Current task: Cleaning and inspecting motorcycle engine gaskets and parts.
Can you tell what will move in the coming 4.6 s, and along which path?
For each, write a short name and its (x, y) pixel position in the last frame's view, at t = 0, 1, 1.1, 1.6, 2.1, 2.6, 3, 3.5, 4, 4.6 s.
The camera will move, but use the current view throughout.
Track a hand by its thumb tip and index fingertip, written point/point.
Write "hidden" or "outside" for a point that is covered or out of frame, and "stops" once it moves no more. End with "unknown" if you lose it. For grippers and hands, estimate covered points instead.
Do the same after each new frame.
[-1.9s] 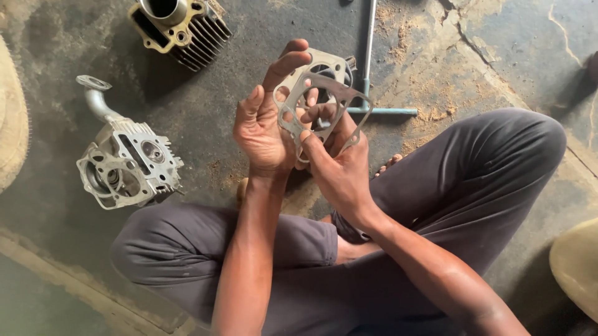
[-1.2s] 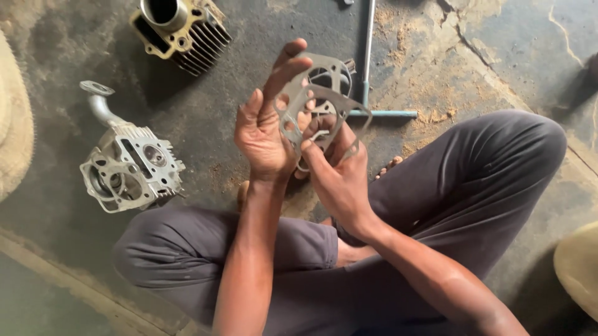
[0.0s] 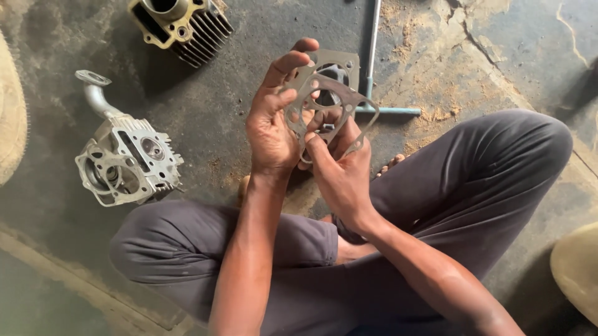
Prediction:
thin silver metal gasket: (332, 115) (336, 122) (337, 123) (340, 121) (365, 109) (361, 87) (375, 78) (348, 115) (342, 110) (347, 115)
thin silver metal gasket: (322, 86) (321, 82) (321, 82) (318, 81) (309, 90) (296, 97) (304, 95) (300, 92) (306, 92) (301, 97)
left hand: (288, 95)/(305, 61) (292, 96)/(312, 74) (291, 96)/(311, 76) (295, 94)/(317, 79) (271, 86)/(284, 64) (264, 89)/(282, 40) (286, 90)/(300, 41) (284, 95)/(301, 36) (288, 94)/(311, 41) (277, 93)/(301, 42)
right hand: (308, 131)/(311, 122) (311, 138)/(315, 133) (313, 138)/(316, 133) (315, 135)/(317, 129) (348, 126)/(351, 114) (336, 98)/(338, 85) (352, 82)/(359, 71) (322, 133)/(325, 118) (317, 129)/(316, 115) (321, 132)/(323, 122)

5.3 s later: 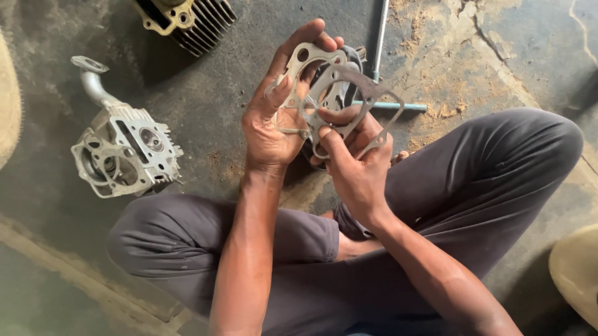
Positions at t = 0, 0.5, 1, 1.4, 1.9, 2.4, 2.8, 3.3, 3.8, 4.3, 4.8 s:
thin silver metal gasket: (306, 87) (313, 85) (317, 82) (316, 80) (318, 82) (314, 85) (315, 84) (318, 83) (321, 83) (318, 82) (328, 81)
left hand: (286, 87)/(314, 39) (291, 84)/(321, 38) (282, 74)/(321, 36) (290, 83)/(320, 35) (294, 80)/(325, 42) (281, 77)/(319, 39) (287, 78)/(320, 39) (295, 81)/(326, 44) (291, 75)/(323, 40) (290, 78)/(320, 40) (295, 76)/(330, 42)
right hand: (325, 128)/(323, 119) (328, 118)/(328, 110) (327, 123)/(326, 110) (322, 122)/(320, 112) (326, 115)/(326, 103) (324, 124)/(324, 113) (324, 122)/(322, 112) (324, 114)/(324, 103) (322, 119)/(320, 110) (320, 127)/(318, 116) (327, 119)/(325, 111)

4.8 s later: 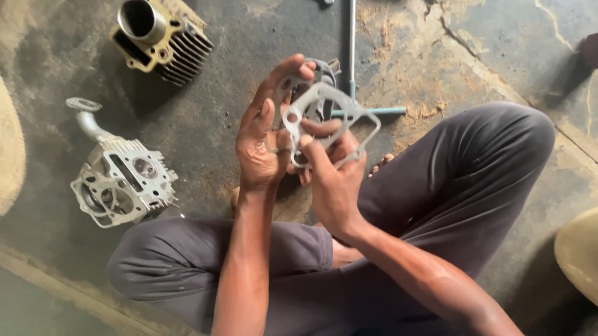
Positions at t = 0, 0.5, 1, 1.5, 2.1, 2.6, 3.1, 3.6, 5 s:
thin silver metal gasket: (330, 126) (326, 129) (326, 131) (318, 119) (358, 102) (318, 137) (296, 100) (297, 94) (289, 44)
thin silver metal gasket: (297, 105) (296, 106) (297, 104) (299, 106) (278, 127) (284, 122) (291, 146) (286, 155) (292, 118)
grey cloth rag: (316, 101) (316, 101) (316, 101) (316, 101) (316, 101) (316, 101) (316, 101) (316, 101) (322, 52)
left hand: (265, 104)/(297, 70) (263, 103)/(289, 62) (267, 105)/(290, 65) (269, 104)/(294, 59) (257, 107)/(265, 75) (269, 101)/(277, 82) (281, 114)/(303, 107) (285, 117)/(298, 113) (292, 74)/(295, 69)
right hand: (305, 137)/(304, 129) (304, 142)/(301, 130) (305, 143)/(304, 129) (299, 140)/(298, 128) (341, 117)/(342, 103) (327, 143)/(318, 127) (313, 111)/(317, 95) (328, 98)/(315, 107) (312, 89)/(333, 39)

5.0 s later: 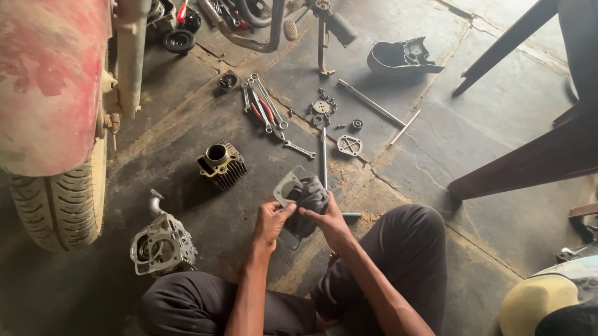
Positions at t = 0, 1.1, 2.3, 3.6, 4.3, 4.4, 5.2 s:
thin silver metal gasket: (292, 190) (292, 180) (302, 205) (314, 199) (306, 196) (305, 194) (291, 189)
grey cloth rag: (309, 203) (303, 202) (315, 210) (324, 190) (315, 190) (307, 190) (337, 187)
left hand: (292, 205)/(294, 204) (294, 197)/(299, 207) (298, 211)/(305, 208) (301, 214)/(309, 214) (300, 207)/(303, 214) (299, 209)/(299, 217) (286, 202)/(288, 197)
right hand: (304, 209)/(315, 189) (308, 204)/(309, 190) (319, 199)/(319, 193) (330, 185)/(335, 177) (315, 192)/(319, 180) (310, 197)/(311, 183) (345, 181)/(347, 173)

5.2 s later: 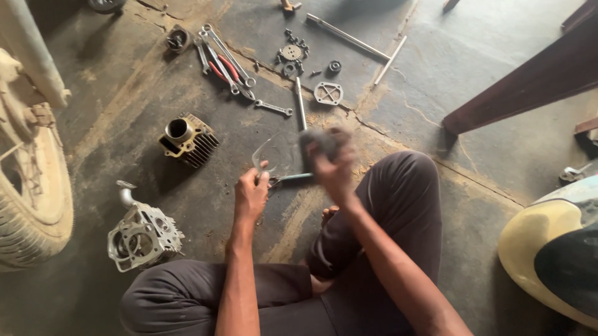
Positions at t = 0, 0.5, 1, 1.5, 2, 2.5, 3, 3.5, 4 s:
thin silver metal gasket: (267, 159) (277, 153) (270, 162) (267, 165) (269, 157) (271, 157) (284, 174) (291, 173) (289, 179)
grey cloth rag: (319, 147) (281, 166) (275, 176) (316, 146) (298, 155) (286, 176) (296, 166) (306, 162) (306, 163)
left hand: (264, 174)/(266, 168) (271, 180)/(277, 179) (254, 170)/(266, 178) (252, 171)/(267, 175) (254, 167)/(268, 174) (265, 177)/(267, 166) (282, 188)/(283, 188) (283, 191)/(286, 188) (275, 191)/(276, 188)
right hand: (322, 142)/(322, 132) (279, 177)/(271, 167) (279, 190)/(260, 186) (312, 158)/(306, 151) (298, 172)/(291, 168) (280, 186)/(277, 172) (290, 165)/(290, 153) (304, 152)/(305, 144) (296, 169)/(292, 156)

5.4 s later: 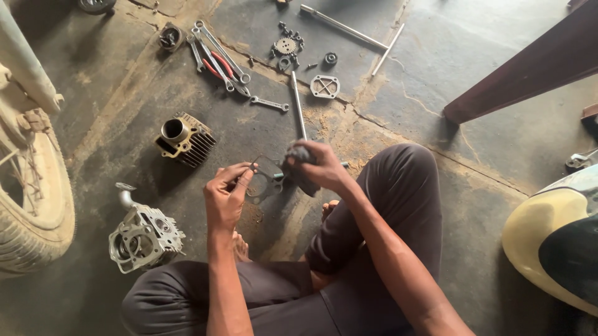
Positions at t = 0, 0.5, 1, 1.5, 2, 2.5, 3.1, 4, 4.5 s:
thin silver metal gasket: (263, 179) (272, 185) (250, 177) (266, 185) (266, 178) (273, 185) (258, 172) (261, 167) (269, 167)
grey cloth rag: (300, 168) (289, 175) (300, 163) (295, 175) (298, 174) (307, 169) (297, 164) (300, 159) (286, 167)
left hand: (251, 172)/(252, 165) (271, 183)/(272, 177) (231, 165)/(230, 166) (273, 176)/(273, 171) (267, 171)/(275, 174) (273, 175)/(282, 176) (251, 169)/(262, 167) (249, 168)/(262, 172) (261, 170)/(269, 170)
right hand: (289, 165)/(287, 159) (280, 186)/(278, 176) (293, 157)/(289, 152) (282, 171)/(284, 165) (284, 174)/(284, 161) (294, 168)/(292, 156) (292, 161)/(300, 144) (296, 162)/(298, 146) (283, 164)/(284, 154)

